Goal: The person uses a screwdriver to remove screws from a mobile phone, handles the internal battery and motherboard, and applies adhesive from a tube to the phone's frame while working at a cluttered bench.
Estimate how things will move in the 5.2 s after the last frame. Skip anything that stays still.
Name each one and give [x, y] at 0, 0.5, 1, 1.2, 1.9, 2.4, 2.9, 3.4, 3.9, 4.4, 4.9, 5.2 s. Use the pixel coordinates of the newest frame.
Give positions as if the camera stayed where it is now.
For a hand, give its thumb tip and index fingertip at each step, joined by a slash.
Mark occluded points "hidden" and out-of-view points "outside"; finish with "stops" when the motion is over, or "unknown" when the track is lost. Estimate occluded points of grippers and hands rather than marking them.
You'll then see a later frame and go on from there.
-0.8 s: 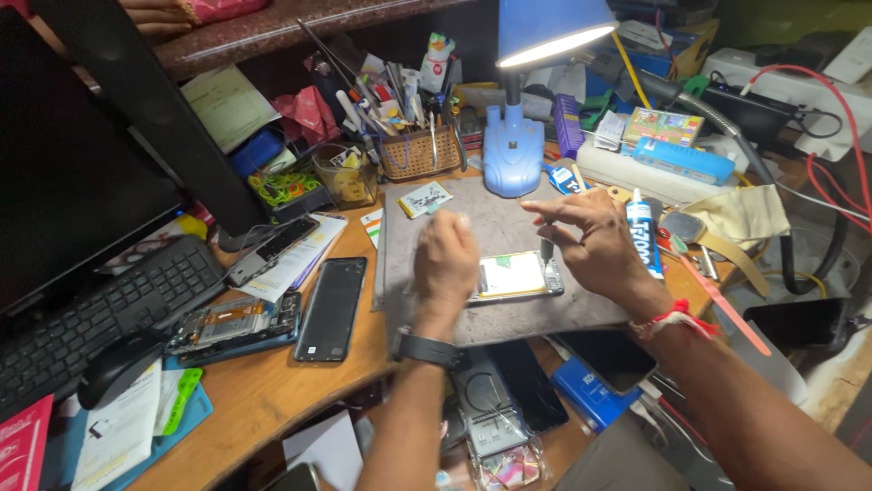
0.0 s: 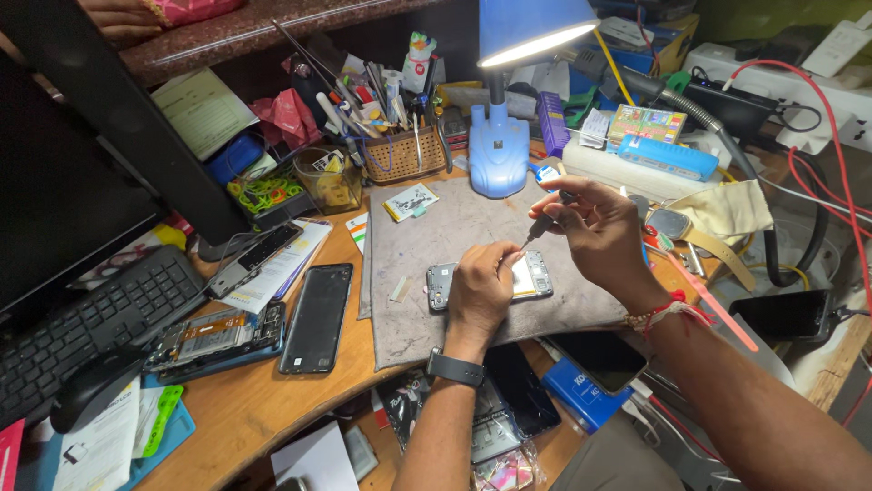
small grey precision screwdriver: [541, 225] [534, 231] [535, 239] [537, 239] [530, 243] [533, 241] [532, 241] [534, 243] [534, 242] [534, 244] [586, 263] [581, 255]
left hand: [517, 254]/[516, 252] [524, 256]/[517, 257] [556, 295]/[527, 270] [563, 303]/[527, 268] [562, 300]/[519, 252] [563, 299]/[519, 254] [563, 300]/[517, 256] [564, 300]/[519, 256] [566, 299]/[519, 257] [565, 302]/[520, 260] [560, 297]/[517, 257] [397, 246]/[394, 248]
right hand: [551, 206]/[542, 187] [543, 217]/[530, 199] [545, 226]/[522, 217] [545, 225]/[524, 215] [524, 234]/[511, 211] [525, 230]/[516, 205] [528, 226]/[520, 200] [531, 227]/[517, 205] [537, 226]/[521, 208] [536, 229]/[520, 209] [577, 243]/[581, 220] [524, 290]/[513, 247]

